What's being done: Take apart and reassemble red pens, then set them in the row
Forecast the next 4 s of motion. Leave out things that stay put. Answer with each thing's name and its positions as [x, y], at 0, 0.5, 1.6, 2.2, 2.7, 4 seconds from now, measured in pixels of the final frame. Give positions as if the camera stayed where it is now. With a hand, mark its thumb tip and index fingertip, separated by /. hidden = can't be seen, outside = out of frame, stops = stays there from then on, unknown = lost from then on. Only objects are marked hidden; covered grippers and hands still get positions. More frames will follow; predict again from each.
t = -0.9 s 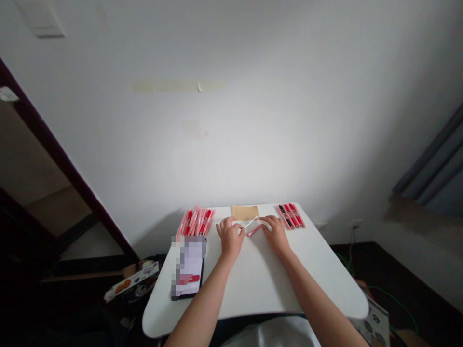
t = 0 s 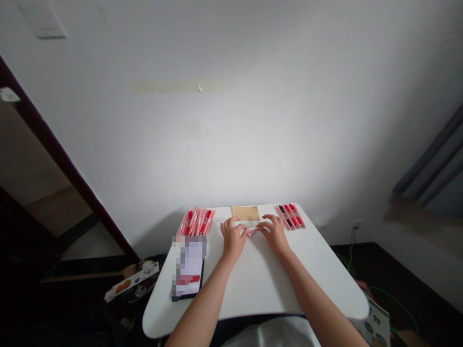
translucent red pen section: [244, 231] [234, 226] hidden hidden [237, 226] [242, 229]
left hand: [247, 231]/[248, 230] [239, 230]/[239, 227] [235, 229]/[236, 228] [236, 229]/[237, 229] [240, 228]/[241, 228] [243, 229]/[244, 229]

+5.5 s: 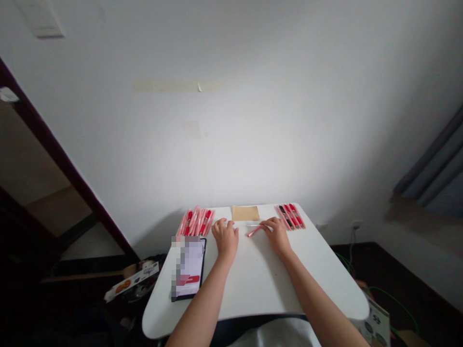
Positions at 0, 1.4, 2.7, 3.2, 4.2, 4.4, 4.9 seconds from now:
translucent red pen section: [231, 226] [236, 225] [244, 228] stops
left hand: [236, 229]/[234, 224] [234, 227]/[234, 226] [243, 228]/[243, 227] stops

